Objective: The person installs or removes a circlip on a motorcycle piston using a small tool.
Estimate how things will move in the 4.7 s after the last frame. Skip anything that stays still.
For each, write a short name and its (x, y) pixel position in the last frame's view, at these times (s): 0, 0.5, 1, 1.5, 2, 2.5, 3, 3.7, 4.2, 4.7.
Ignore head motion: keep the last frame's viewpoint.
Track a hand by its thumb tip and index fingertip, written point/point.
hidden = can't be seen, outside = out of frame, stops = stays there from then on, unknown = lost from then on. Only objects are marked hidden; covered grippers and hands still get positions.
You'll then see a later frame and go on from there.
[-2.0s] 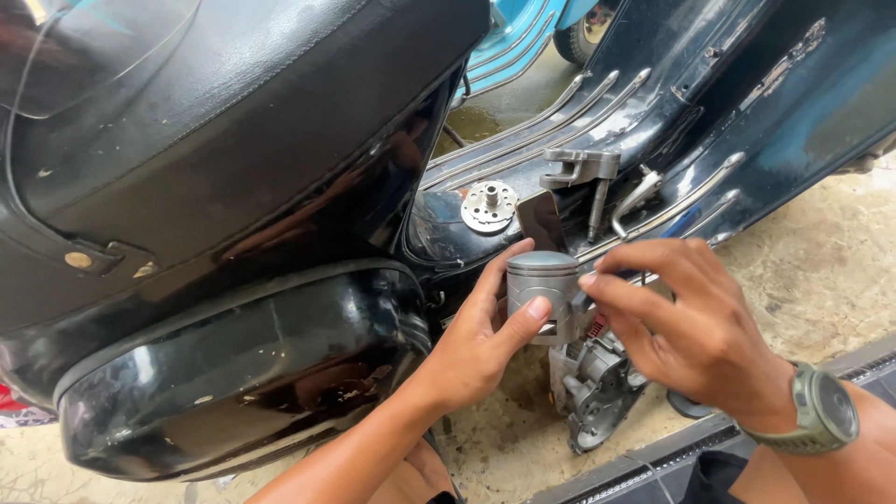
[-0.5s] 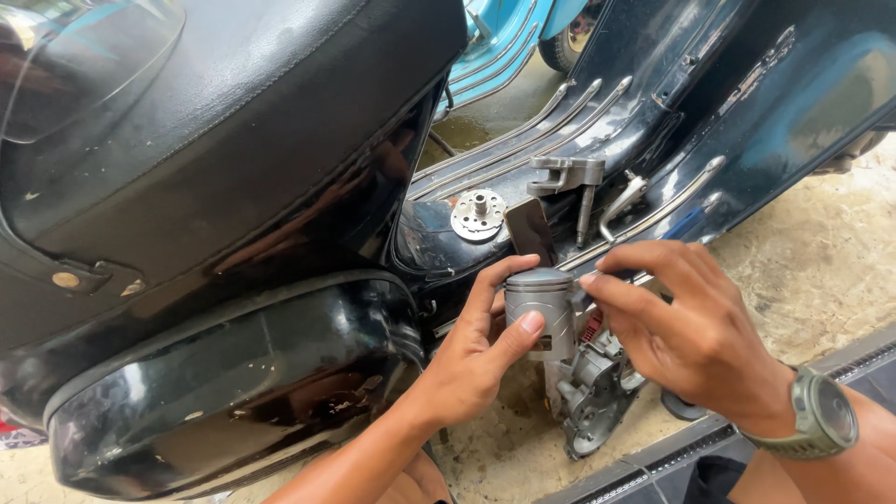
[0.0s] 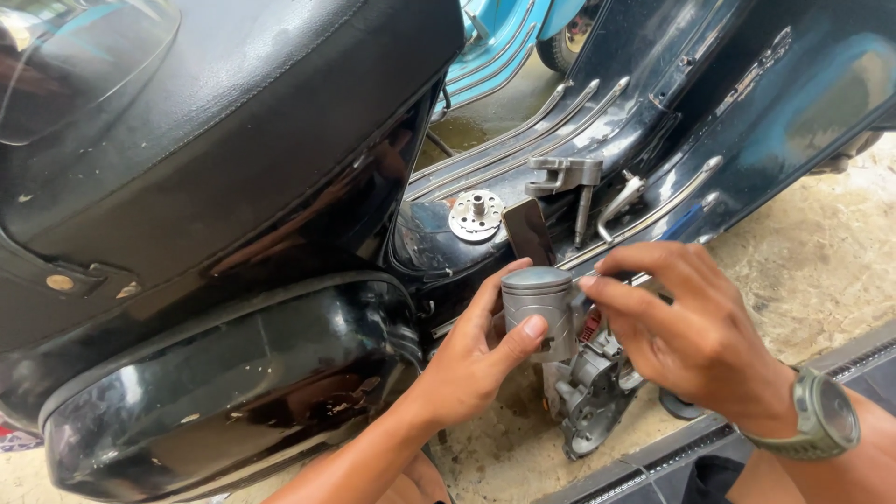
silver metal piston: (538, 311) (540, 313) (541, 313) (540, 312) (539, 311) (536, 305) (529, 303) (519, 299) (518, 302) (523, 306)
small blue-handled tool: (623, 277) (617, 292) (614, 296) (608, 296) (608, 295) (608, 302) (609, 287) (602, 298) (591, 314) (601, 289)
left hand: (537, 322)/(531, 263) (539, 320)/(532, 266) (541, 321)/(535, 267) (541, 321)/(534, 265) (537, 322)/(531, 264) (535, 316)/(526, 258) (525, 312)/(519, 253) (508, 306)/(507, 245) (490, 289)/(510, 247) (504, 298)/(510, 253)
right hand: (610, 297)/(590, 287) (606, 314)/(585, 299) (603, 323)/(581, 309) (604, 322)/(580, 310) (606, 325)/(581, 310) (600, 329)/(580, 308) (602, 310)/(588, 294) (597, 325)/(572, 310) (576, 343)/(555, 324) (587, 308)/(568, 293)

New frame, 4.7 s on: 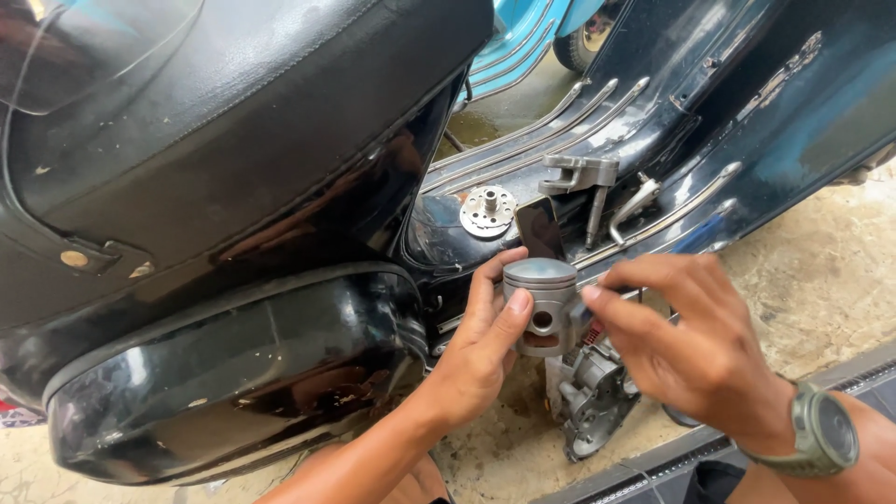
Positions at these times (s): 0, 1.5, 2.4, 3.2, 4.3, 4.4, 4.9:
small blue-handled tool: (624, 293) (627, 289) (633, 282) (623, 295) (635, 282) (638, 281) (625, 302)
left hand: (523, 297)/(528, 252) (517, 292)/(530, 263) (527, 302)/(526, 271) (534, 306)/(532, 278) stops
right hand: (609, 312)/(591, 295) (604, 309)/(597, 291) (611, 299)/(599, 285) (608, 316)/(592, 301) (612, 303)/(606, 289) (613, 302)/(608, 286) (605, 322)/(590, 306)

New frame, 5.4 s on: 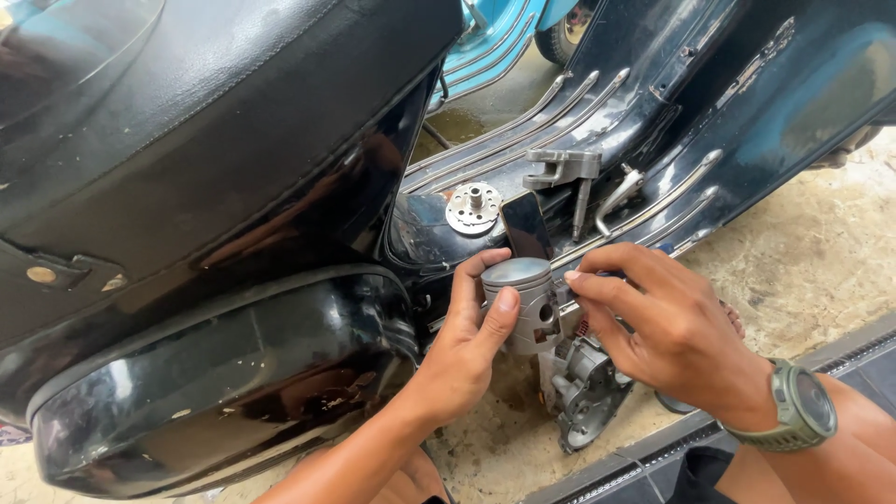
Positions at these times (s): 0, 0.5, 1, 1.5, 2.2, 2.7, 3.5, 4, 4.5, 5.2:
silver metal piston: (524, 304) (527, 308) (524, 306) (527, 307) (541, 292) (548, 289) (561, 291) (568, 287) (569, 286) (575, 290)
small blue-handled tool: (609, 276) (596, 298) (606, 279) (604, 286) (644, 260) (643, 265) (634, 273) (648, 255) (657, 257) (657, 249)
left hand: (509, 295)/(511, 258) (516, 301)/(514, 262) (506, 293)/(511, 258) (514, 296)/(516, 257) (515, 266)/(535, 235) (510, 256)/(543, 232) (532, 267)/(556, 239) (546, 271)/(560, 234) (549, 274)/(565, 234) (559, 278)/(570, 242)
right hand: (586, 294)/(576, 284) (576, 319)/(562, 307) (583, 302)/(572, 287) (585, 307)/(572, 294) (625, 277)/(624, 249) (627, 279)/(620, 253) (623, 282)/(614, 270) (644, 265)/(632, 251) (642, 278)/(622, 267) (646, 270)/(629, 255)

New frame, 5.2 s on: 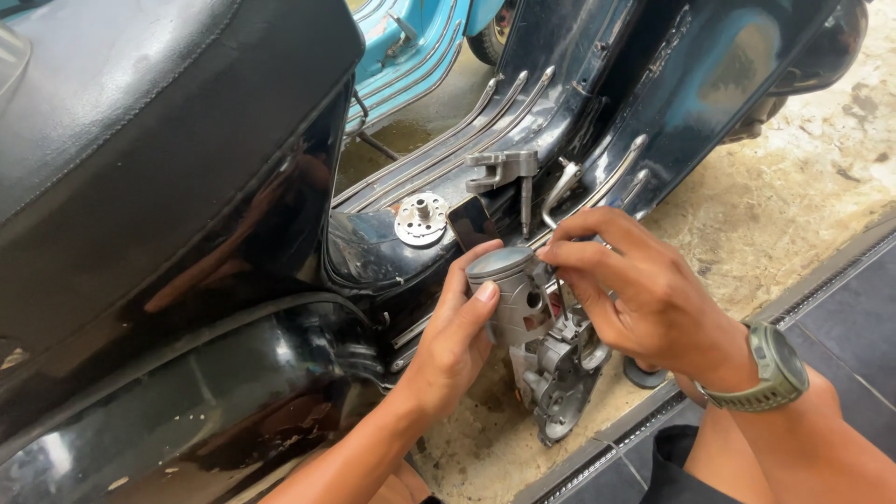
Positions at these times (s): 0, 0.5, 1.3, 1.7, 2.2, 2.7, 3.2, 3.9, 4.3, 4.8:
silver metal piston: (511, 294) (508, 299) (499, 297) (496, 299) (493, 298) (507, 285) (508, 287) (501, 285) stops
small blue-handled tool: (574, 246) (578, 260) (566, 256) (561, 260) (567, 258) (579, 247) (571, 247) (577, 252) (567, 262) (572, 248)
left hand: (491, 286)/(504, 247) (490, 296)/(507, 248) (507, 297)/(498, 246) (511, 299)/(498, 253) (513, 299)/(493, 257) (503, 283)/(515, 260) (501, 291)/(506, 248) (493, 288)/(492, 236) (485, 281)/(490, 236) (486, 285)/(490, 238)
right hand: (568, 267)/(549, 256) (567, 283)/(544, 275) (562, 273)/(544, 261) (561, 275)/(540, 265) (566, 270)/(545, 256) (569, 262)/(558, 244) (570, 258)/(553, 244) (563, 273)/(545, 264) (552, 286)/(533, 275) (562, 268)/(540, 259)

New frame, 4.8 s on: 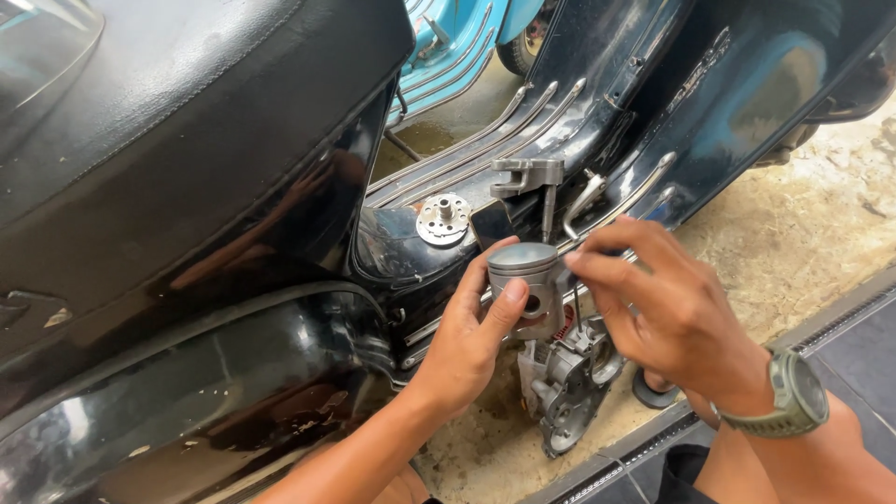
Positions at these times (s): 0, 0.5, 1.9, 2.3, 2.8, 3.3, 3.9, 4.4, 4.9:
silver metal piston: (526, 290) (525, 295) (468, 298) (498, 302) (494, 306) (502, 308) stops
small blue-handled tool: (608, 255) (599, 263) (588, 261) (569, 269) (568, 280) (573, 288) (585, 278) (579, 276) (577, 280)
left hand: (519, 286)/(520, 240) (518, 289)/(517, 249) (449, 282)/(470, 261) (481, 293)/(490, 259) (473, 290)/(485, 260) (474, 285)/(494, 261) stops
right hand: (595, 275)/(575, 263) (589, 281)/(569, 271) (580, 284)/(578, 253) (564, 287)/(549, 268) (550, 306)/(530, 290) (549, 314)/(526, 300) (549, 306)/(541, 284) (549, 307)/(538, 292) (549, 309)/(537, 294)

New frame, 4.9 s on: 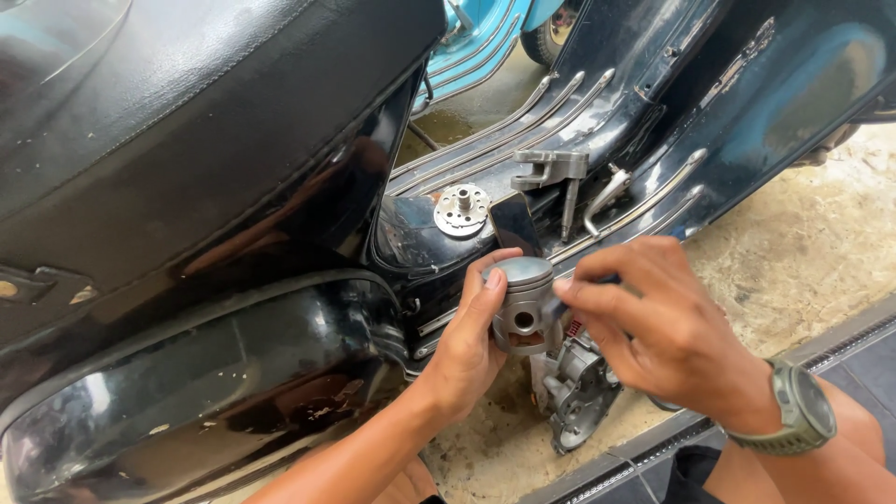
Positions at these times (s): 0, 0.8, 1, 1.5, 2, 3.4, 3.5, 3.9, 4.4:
small blue-handled tool: (608, 279) (607, 275) (604, 283) (614, 265) (609, 282) (610, 278) (620, 263) (610, 283) (620, 264)
right hand: (576, 307)/(566, 291) (582, 298)/(567, 283) (579, 303)/(562, 291) (590, 285)/(575, 275) (585, 303)/(567, 286) (584, 303)/(574, 286) (598, 282)/(582, 273) (587, 305)/(572, 291) (600, 287)/(581, 276)

